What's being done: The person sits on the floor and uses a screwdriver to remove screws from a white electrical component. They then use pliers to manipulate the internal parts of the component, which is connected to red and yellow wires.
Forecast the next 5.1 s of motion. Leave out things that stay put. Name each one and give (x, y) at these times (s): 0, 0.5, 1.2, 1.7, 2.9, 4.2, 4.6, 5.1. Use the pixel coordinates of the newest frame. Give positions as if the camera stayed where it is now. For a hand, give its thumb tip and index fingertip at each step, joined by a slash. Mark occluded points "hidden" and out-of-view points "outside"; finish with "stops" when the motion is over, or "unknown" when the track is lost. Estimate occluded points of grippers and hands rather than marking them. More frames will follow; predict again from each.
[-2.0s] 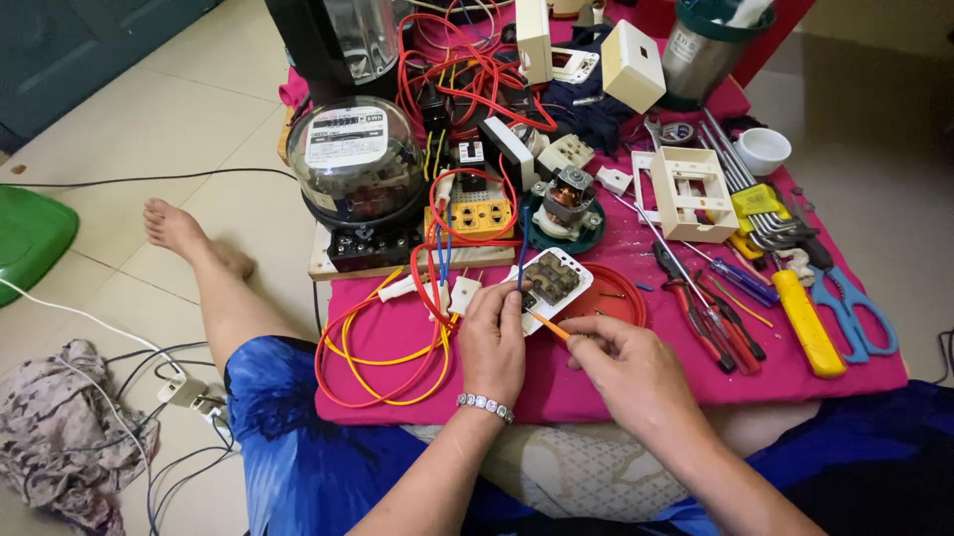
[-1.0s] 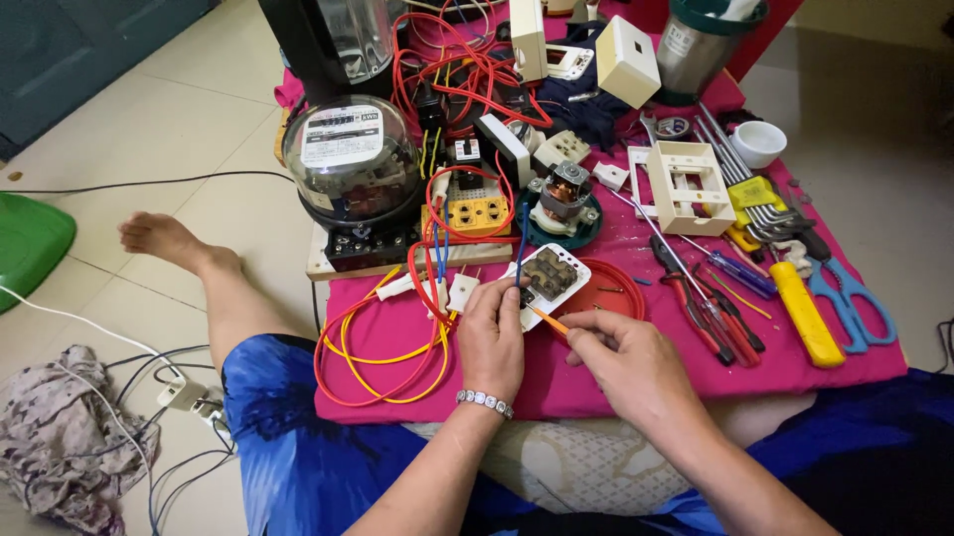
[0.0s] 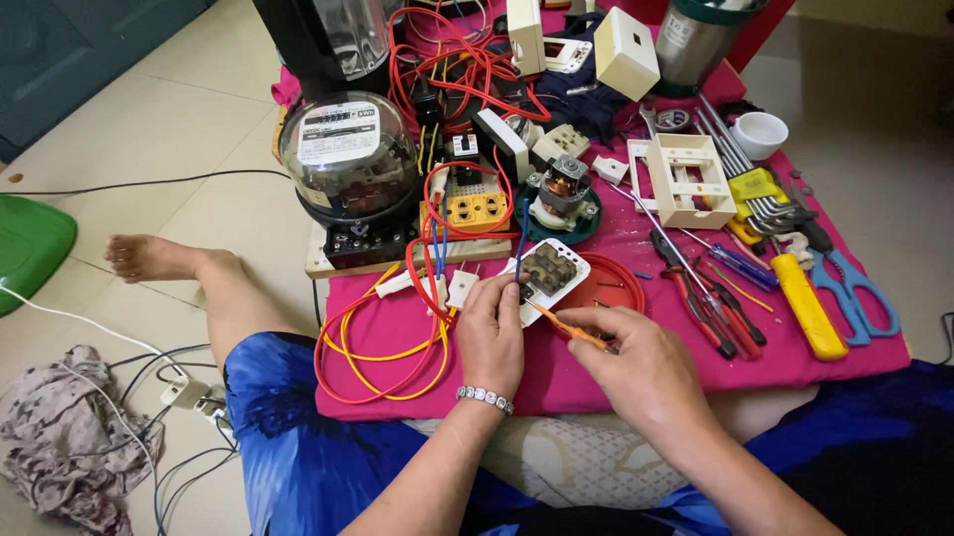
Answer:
small orange screwdriver: (568, 329) (563, 327) (550, 327) (581, 288) (771, 260) (645, 274) stops
short blue wire: (523, 237) (520, 235) (513, 237) (529, 268) (722, 271) hidden (737, 297) (737, 297)
left hand: (513, 288)/(524, 281) (510, 287)/(527, 278) (509, 287)/(526, 278) (529, 292)/(535, 279) (526, 292)/(523, 282) (492, 297)/(492, 260) (494, 295)/(488, 261) (501, 304)/(511, 276)
right hand: (578, 347)/(566, 323) (573, 355)/(562, 321) (574, 347)/(566, 328) (565, 300)/(564, 270) (750, 294)/(754, 281) (663, 290)/(663, 270) (639, 285)/(639, 267) (690, 292)/(692, 278)

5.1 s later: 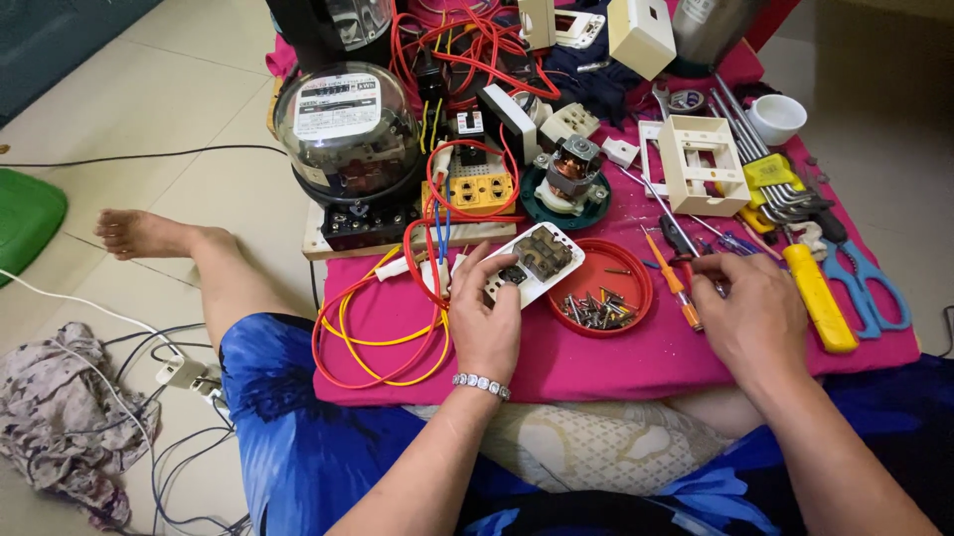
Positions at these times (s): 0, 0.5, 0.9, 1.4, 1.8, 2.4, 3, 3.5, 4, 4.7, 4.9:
small orange screwdriver: (672, 280) (672, 280) (664, 271) (656, 268) (590, 316) (581, 309) stops
left hand: (505, 291)/(516, 262) (523, 287)/(521, 260) (531, 287)/(528, 259) (534, 289)/(530, 265) (539, 291)/(533, 271) (535, 292)/(532, 271) (536, 292)/(533, 273) (536, 291)/(533, 271) (535, 290)/(532, 271) (535, 288)/(532, 263) (534, 290)/(531, 263)
right hand: (700, 281)/(702, 267) (662, 283)/(658, 270) (657, 282)/(662, 261) (663, 292)/(648, 268) (606, 333)/(579, 311) (598, 333)/(575, 310) (599, 332)/(572, 314) (606, 330)/(571, 314) (603, 328)/(570, 316) (589, 324)/(573, 309) (589, 322)/(573, 310)

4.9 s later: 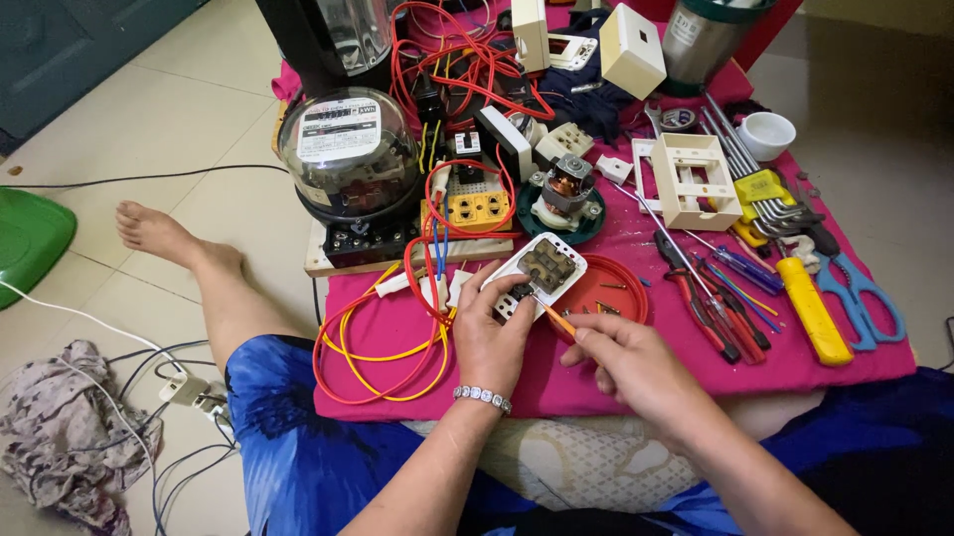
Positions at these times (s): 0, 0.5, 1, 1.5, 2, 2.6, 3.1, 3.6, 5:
right hand: (584, 335)/(570, 323) (582, 324)/(563, 337) (571, 347)/(578, 336) (586, 328)/(584, 342) (592, 323)/(580, 347) (580, 337)/(587, 334) (589, 330)/(586, 337) (590, 323)/(577, 346) (578, 342)/(583, 339)

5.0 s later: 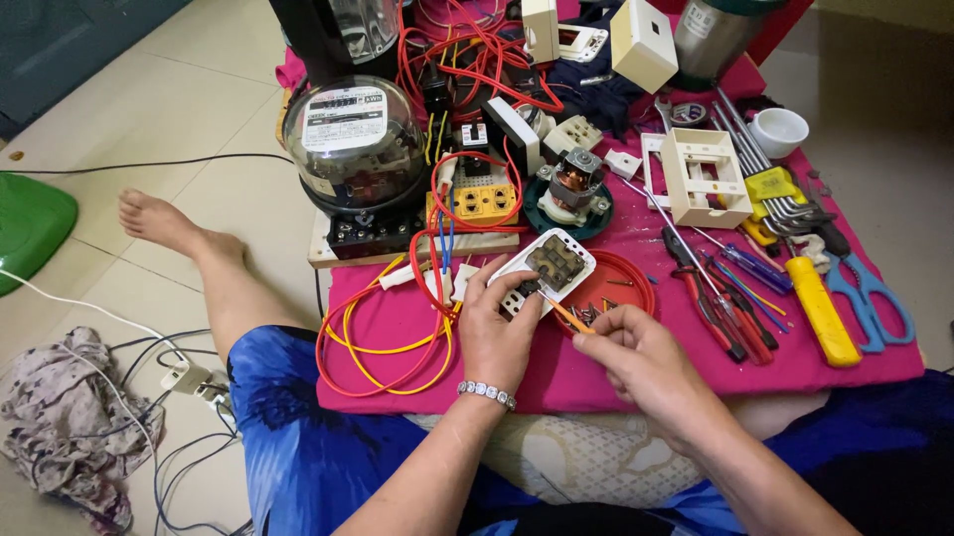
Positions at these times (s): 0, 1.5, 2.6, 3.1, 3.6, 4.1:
right hand: (584, 341)/(589, 338) (588, 347)/(580, 339) (589, 336)/(568, 349) (583, 350)/(583, 344) (580, 344)/(579, 348) (587, 333)/(574, 355)

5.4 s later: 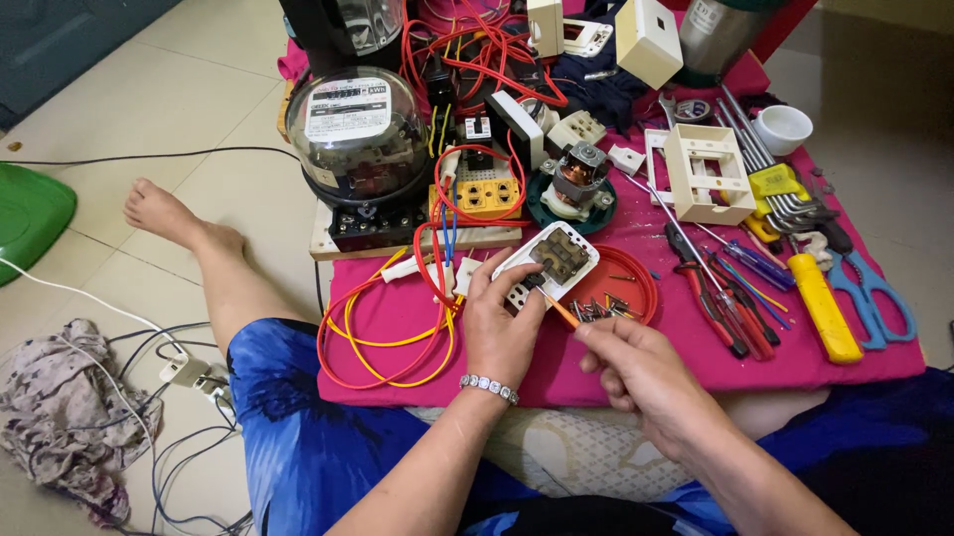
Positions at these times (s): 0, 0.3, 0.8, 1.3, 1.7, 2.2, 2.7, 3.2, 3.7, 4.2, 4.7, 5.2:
small orange screwdriver: (568, 317) (568, 318) (574, 324) (576, 325) (575, 319) (576, 318) (575, 320) (574, 319) (573, 318) (585, 340) (568, 314) (581, 326)

